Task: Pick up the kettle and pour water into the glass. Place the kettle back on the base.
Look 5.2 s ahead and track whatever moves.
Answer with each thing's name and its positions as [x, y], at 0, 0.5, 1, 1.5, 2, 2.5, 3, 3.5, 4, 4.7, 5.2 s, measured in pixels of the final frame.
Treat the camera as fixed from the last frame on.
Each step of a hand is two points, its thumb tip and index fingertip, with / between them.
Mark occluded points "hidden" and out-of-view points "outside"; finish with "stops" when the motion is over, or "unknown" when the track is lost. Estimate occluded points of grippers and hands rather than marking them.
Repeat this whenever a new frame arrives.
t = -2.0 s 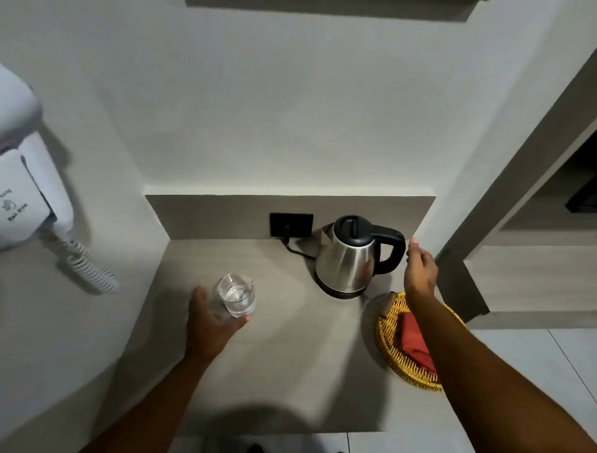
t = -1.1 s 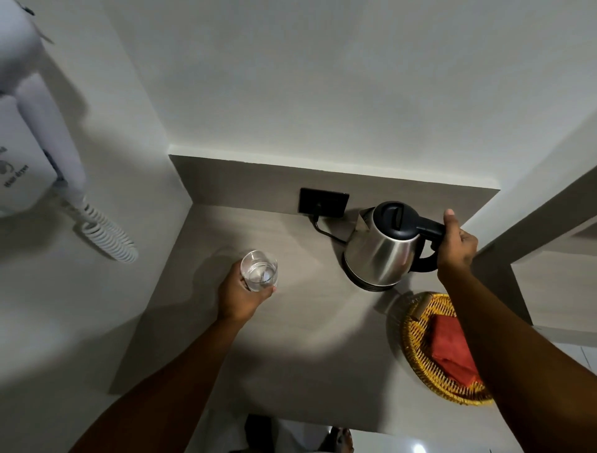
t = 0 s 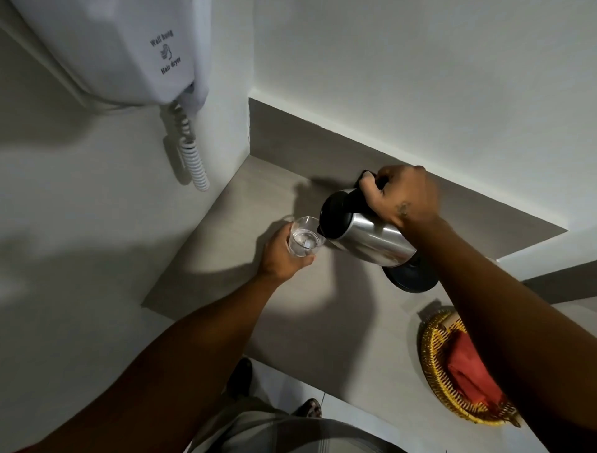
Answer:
stainless steel kettle with black handle: [368, 229] [364, 218] [360, 207] [362, 203] [365, 202] [364, 205] [364, 223] [420, 229] [448, 239] [438, 250] [437, 251]
right hand: [370, 173]/[378, 193] [340, 165]/[361, 182] [323, 162]/[352, 175] [322, 161]/[352, 171] [324, 158]/[354, 170] [327, 160]/[355, 171] [375, 163]/[381, 187] [504, 220]/[493, 228] [522, 242]/[510, 244] [514, 249]/[507, 248] [528, 250]/[507, 257]

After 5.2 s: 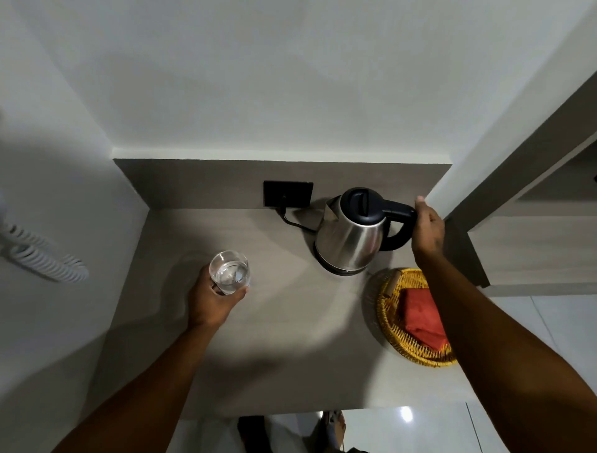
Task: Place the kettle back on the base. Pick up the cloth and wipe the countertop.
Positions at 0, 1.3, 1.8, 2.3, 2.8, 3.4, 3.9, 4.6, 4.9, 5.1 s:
clear drinking glass: [229, 273] [232, 273] [232, 273] [231, 269] [196, 262] [205, 253] [209, 263] [223, 261] [220, 265] [220, 267]
red cloth: [424, 318] [344, 291] [312, 298] [312, 292] [259, 270] [276, 314] [252, 289] [287, 330] [287, 337] [304, 333]
left hand: [248, 292]/[225, 268] [238, 326]/[209, 302] [244, 314]/[209, 290] [251, 285]/[225, 258] [220, 275]/[191, 247] [228, 269]/[198, 240] [233, 278]/[206, 249] [243, 278]/[218, 249] [239, 283]/[215, 257] [235, 299]/[214, 274]
right hand: [421, 200]/[408, 212] [332, 322]/[335, 287] [288, 320]/[300, 287] [295, 299]/[300, 279] [239, 278]/[244, 255] [259, 340]/[265, 309] [236, 315]/[239, 282] [272, 328]/[284, 284] [271, 325]/[286, 304] [300, 308]/[312, 305]

